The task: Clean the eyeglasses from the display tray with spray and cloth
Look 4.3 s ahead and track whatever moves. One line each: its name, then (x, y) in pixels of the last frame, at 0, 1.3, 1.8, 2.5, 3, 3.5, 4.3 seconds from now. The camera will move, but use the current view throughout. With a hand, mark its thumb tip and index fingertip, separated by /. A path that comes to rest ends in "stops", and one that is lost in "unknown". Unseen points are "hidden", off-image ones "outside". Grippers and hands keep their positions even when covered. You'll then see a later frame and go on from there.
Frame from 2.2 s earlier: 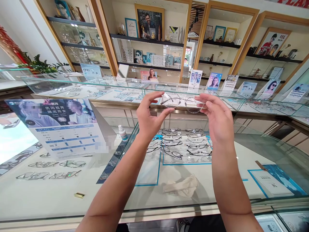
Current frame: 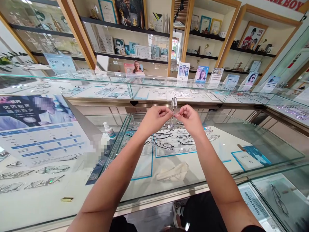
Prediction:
thin metal-rimmed eyeglasses: (174, 107) (203, 122) (205, 131) (208, 133) stops
black-framed eyeglasses: (186, 137) (186, 137) (186, 137) (186, 137) (192, 139) (160, 128) (163, 129)
left hand: (173, 114)/(171, 119) (200, 118)/(199, 118) (201, 122)/(201, 122) (191, 119)/(188, 121) (190, 143)/(190, 143) (161, 129)/(161, 130) (160, 131)/(161, 133)

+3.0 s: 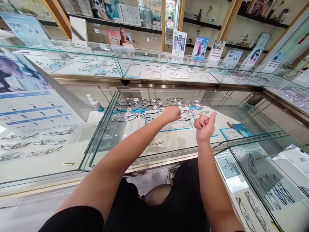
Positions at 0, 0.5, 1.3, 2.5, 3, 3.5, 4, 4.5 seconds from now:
black-framed eyeglasses: (181, 115) (147, 103) (150, 104) (149, 105) (150, 106) (150, 104) (153, 106) (149, 109)
left hand: (177, 118)/(178, 118) (146, 102)/(146, 104) (145, 103)/(146, 106) (145, 103)/(144, 108) (146, 105)/(145, 110) (146, 103)/(145, 108) (148, 104)/(148, 109) (134, 97)/(135, 101)
right hand: (216, 111)/(205, 125) (152, 97)/(163, 108) (145, 103)/(149, 106) (157, 99)/(158, 102) (162, 96)/(162, 95) (150, 101)/(153, 100) (153, 102)/(154, 93) (157, 102)/(163, 95)

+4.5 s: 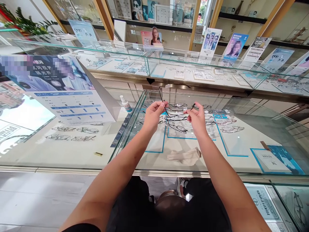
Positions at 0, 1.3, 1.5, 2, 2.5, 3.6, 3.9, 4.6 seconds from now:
black-framed eyeglasses: (176, 115) (181, 110) (184, 109) (189, 105) (190, 104) (189, 106) (190, 106) (176, 116)
small white spray bottle: (126, 104) (126, 104) (126, 104) (126, 104) (137, 98) (170, 122) (168, 118) (165, 115)
left hand: (166, 103)/(165, 107) (178, 113)/(178, 114) (162, 102)/(159, 98) (131, 105)/(121, 100) (146, 95)/(147, 99) (174, 110)/(173, 126) (168, 105)/(170, 123) (166, 106)/(168, 118)
right hand: (187, 110)/(193, 102) (175, 115)/(174, 112) (178, 115)/(176, 110) (185, 110)/(183, 112) (186, 109)/(183, 111) (185, 106)/(183, 112) (186, 106)/(184, 111) (173, 117)/(172, 123)

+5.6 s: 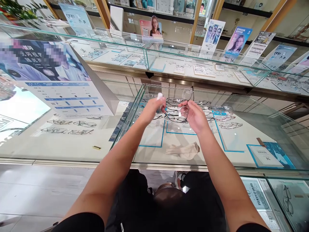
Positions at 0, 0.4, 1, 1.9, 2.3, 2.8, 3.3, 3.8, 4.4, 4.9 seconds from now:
black-framed eyeglasses: (186, 103) (189, 105) (190, 105) (193, 101) (193, 101) (193, 102) (193, 101) (180, 109) (178, 111) (175, 114)
small white spray bottle: (160, 102) (120, 95) (120, 97) (122, 99) stops
cream cleaning cloth: (184, 150) (184, 150) (184, 150) (190, 149) (181, 145) (179, 138) (171, 122) (169, 102) (169, 106) (177, 105)
left hand: (163, 97)/(163, 107) (126, 92)/(125, 94) (127, 97)/(120, 93) (186, 155)/(189, 148) (179, 149)/(182, 142) (178, 143)/(180, 139) (176, 113)/(173, 115) (164, 96)/(166, 99) (175, 105)/(167, 102) (177, 106)/(172, 110)
right hand: (187, 102)/(184, 105) (189, 101)/(188, 105) (190, 101)/(189, 104) (196, 96)/(193, 101) (195, 96)/(193, 101) (195, 96)/(193, 102) (196, 96)/(193, 102) (180, 107)/(178, 111) (175, 113)/(173, 118) (172, 115)/(170, 119)

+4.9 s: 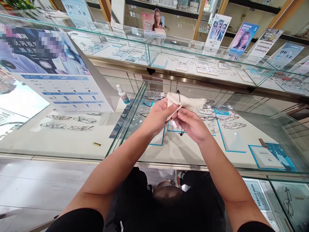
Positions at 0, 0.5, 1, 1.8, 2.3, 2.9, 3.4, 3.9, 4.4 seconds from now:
black-framed eyeglasses: (180, 112) (177, 114) (182, 111) (185, 109) (185, 109) (186, 110) (183, 110) (182, 110) (179, 115)
cream cleaning cloth: (182, 102) (178, 105) (181, 103) (174, 104) (173, 102) (175, 103) (174, 101) (179, 103) (178, 105)
left hand: (183, 104)/(177, 108) (176, 97)/(175, 107) (180, 106)/(178, 106) (175, 98)/(167, 97) (176, 99)/(167, 97) (177, 99)/(178, 95) (178, 99)/(174, 97) (180, 104)/(178, 105) (181, 103)/(178, 108)
right hand: (177, 113)/(174, 118) (175, 114)/(173, 120) (181, 111)/(178, 115) (184, 108)/(181, 114) (184, 109)/(180, 115) (184, 110)/(180, 115) (181, 110)/(178, 116) (182, 111)/(179, 117) (176, 114)/(172, 119)

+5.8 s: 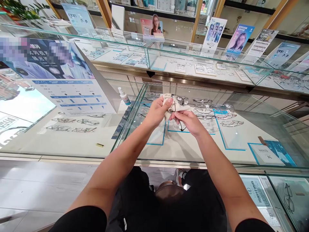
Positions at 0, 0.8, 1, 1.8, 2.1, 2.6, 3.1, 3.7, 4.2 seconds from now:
black-framed eyeglasses: (176, 112) (178, 111) (179, 110) (179, 111) (177, 112) (180, 109) stops
left hand: (174, 99)/(174, 107) (173, 99)/(173, 107) (179, 108)/(177, 105) (179, 107)/(177, 105) (174, 98)/(174, 108) (178, 108)/(178, 104) (177, 109)/(177, 105) (175, 113)/(178, 104) (177, 109)/(177, 101)
right hand: (173, 112)/(171, 119) (176, 110)/(174, 118) (177, 110)/(174, 117) (177, 110)/(174, 117) (175, 111)/(173, 117) (179, 109)/(177, 116) (179, 109)/(178, 116) (178, 109)/(176, 116) (181, 107)/(179, 115)

